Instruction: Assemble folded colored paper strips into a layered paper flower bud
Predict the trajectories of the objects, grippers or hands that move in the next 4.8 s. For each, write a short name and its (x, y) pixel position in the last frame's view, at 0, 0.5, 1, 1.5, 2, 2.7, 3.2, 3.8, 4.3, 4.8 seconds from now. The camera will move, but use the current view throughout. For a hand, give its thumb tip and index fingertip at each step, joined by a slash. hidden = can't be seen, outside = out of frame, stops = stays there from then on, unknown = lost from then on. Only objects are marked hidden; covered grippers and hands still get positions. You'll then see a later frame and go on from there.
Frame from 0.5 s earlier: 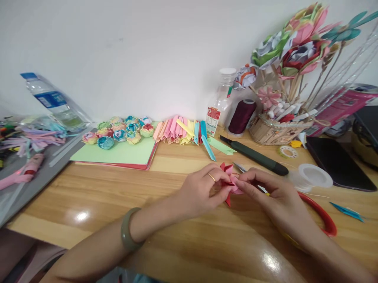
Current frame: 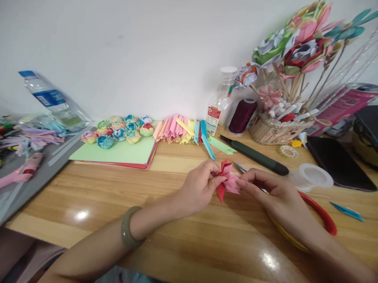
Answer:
red, pink and yellow paper flower bud: (229, 181) (229, 180) (230, 181) (236, 197) (235, 196) (236, 206) (230, 203) (230, 205) (225, 204) (225, 204)
left hand: (225, 175)/(222, 179) (222, 173)/(220, 175) (225, 170)/(220, 173) (234, 185)/(226, 182) (237, 188)/(231, 182) (238, 201)/(229, 194) (237, 190)/(229, 187) (234, 191)/(225, 184) (231, 192)/(223, 184) (225, 189)/(221, 187)
right hand: (236, 180)/(238, 191) (239, 181)/(243, 192) (252, 174)/(255, 186) (238, 181)/(234, 180) (238, 185)/(239, 183) (237, 189)/(249, 199) (233, 188)/(238, 192) (227, 190)/(232, 190) (225, 189)/(229, 191) (225, 189)/(230, 195)

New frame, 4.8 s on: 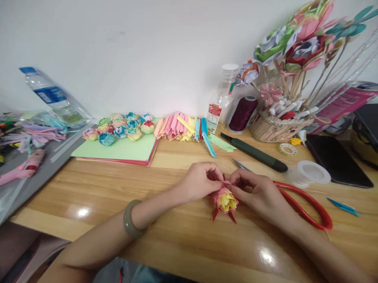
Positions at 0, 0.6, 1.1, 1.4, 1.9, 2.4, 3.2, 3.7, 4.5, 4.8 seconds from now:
red, pink and yellow paper flower bud: (225, 200) (231, 194) (231, 171) (229, 171) (230, 171) (222, 162) (229, 171) (218, 160) (221, 179) (225, 183)
left hand: (225, 185)/(221, 183) (227, 179)/(227, 175) (223, 179)/(230, 184) (222, 176)/(225, 179) (223, 173)/(221, 175) (215, 162)/(210, 162) (220, 159)/(217, 156) (209, 156)/(211, 154) (216, 169)/(218, 166) (219, 174)/(219, 173)
right hand: (225, 185)/(230, 190) (240, 183)/(234, 185) (233, 179)/(233, 186) (236, 176)/(235, 185) (238, 176)/(238, 186) (247, 170)/(249, 182) (231, 185)/(232, 160) (243, 160)/(227, 162) (240, 167)/(228, 166) (236, 175)/(227, 175)

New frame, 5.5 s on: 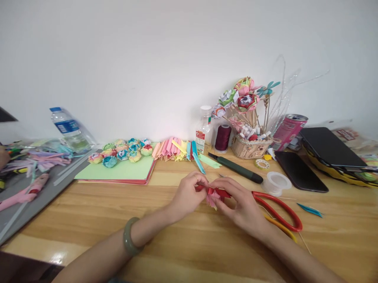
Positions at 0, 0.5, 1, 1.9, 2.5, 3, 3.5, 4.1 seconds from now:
red, pink and yellow paper flower bud: (213, 196) (215, 197) (214, 205) (209, 207) (209, 205) (209, 187) (208, 190) (208, 193)
left hand: (207, 189)/(209, 190) (210, 188)/(218, 186) (216, 192)/(213, 190) (212, 196)/(206, 191) (209, 191)/(207, 186) (219, 201)/(216, 175) (212, 194)/(208, 188) (218, 198)/(207, 191)
right hand: (214, 197)/(208, 188) (215, 190)/(214, 187) (215, 191)/(219, 193) (211, 194)/(217, 194) (215, 194)/(211, 193) (222, 187)/(217, 186) (213, 188)/(217, 198) (214, 190)/(220, 200)

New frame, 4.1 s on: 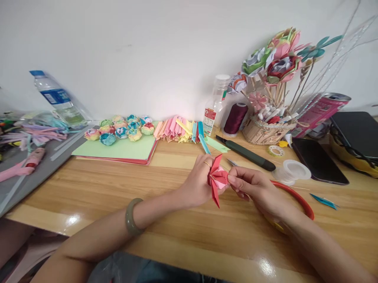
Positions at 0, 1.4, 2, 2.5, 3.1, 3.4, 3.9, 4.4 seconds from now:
red, pink and yellow paper flower bud: (218, 179) (227, 190) (222, 191) (221, 193) (221, 195) (225, 191) (219, 174) (219, 177)
left hand: (229, 185)/(217, 177) (229, 179)/(228, 176) (226, 177)/(219, 177) (225, 181)/(218, 177) (219, 178)/(217, 178) (233, 187)/(233, 179) (223, 178)/(215, 166) (227, 182)/(220, 170)
right hand: (227, 177)/(231, 188) (226, 178)/(234, 176) (227, 178)/(227, 181) (222, 180)/(223, 181) (225, 181)/(222, 183) (235, 179)/(231, 183) (231, 170)/(230, 183) (227, 175)/(232, 187)

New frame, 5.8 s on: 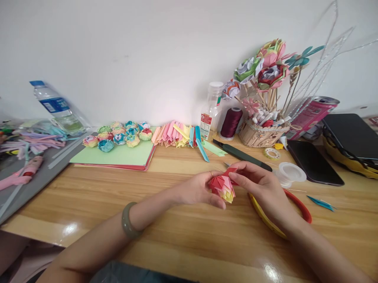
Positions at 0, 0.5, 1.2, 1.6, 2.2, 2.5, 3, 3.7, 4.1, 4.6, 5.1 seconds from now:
red, pink and yellow paper flower bud: (223, 186) (221, 192) (219, 194) (219, 197) (218, 189) (215, 177) (215, 182) (214, 181) (216, 180) (220, 185) (218, 190)
left hand: (229, 204)/(231, 181) (222, 180)/(226, 176) (222, 182)/(217, 178) (219, 184)/(214, 182) (229, 200)/(229, 184) (217, 184)/(221, 165) (232, 203)/(216, 174) (235, 216)/(215, 167) (231, 206)/(227, 158) (231, 214)/(225, 161) (217, 174)/(227, 170)
right hand: (229, 172)/(228, 172) (221, 179)/(224, 180) (220, 180)/(223, 182) (218, 182)/(222, 185) (232, 186)/(226, 189) (226, 173)/(224, 182) (224, 179)/(227, 191) (221, 176)/(218, 182) (223, 177)/(218, 175) (227, 178)/(222, 173) (222, 186)/(223, 183)

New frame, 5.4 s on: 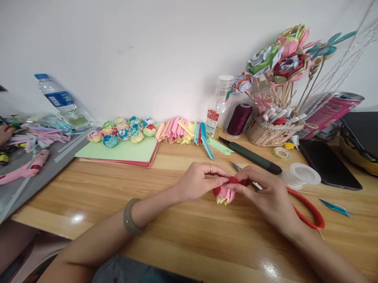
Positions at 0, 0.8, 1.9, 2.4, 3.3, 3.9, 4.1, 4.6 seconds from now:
red, pink and yellow paper flower bud: (224, 192) (228, 194) (225, 197) (228, 174) (223, 173) (223, 172) (222, 175) (230, 198)
left hand: (228, 181)/(232, 181) (230, 181)/(225, 177) (224, 183)/(219, 178) (237, 188)/(235, 176) (232, 190)/(227, 173) (223, 169)/(230, 171) (216, 154)/(232, 172) (226, 170)/(233, 183)
right hand: (227, 184)/(231, 187) (228, 179)/(228, 179) (226, 183)/(225, 185) (246, 171)/(241, 170) (232, 175)/(238, 188) (242, 166)/(239, 171) (242, 166)/(236, 166) (231, 178)/(229, 182)

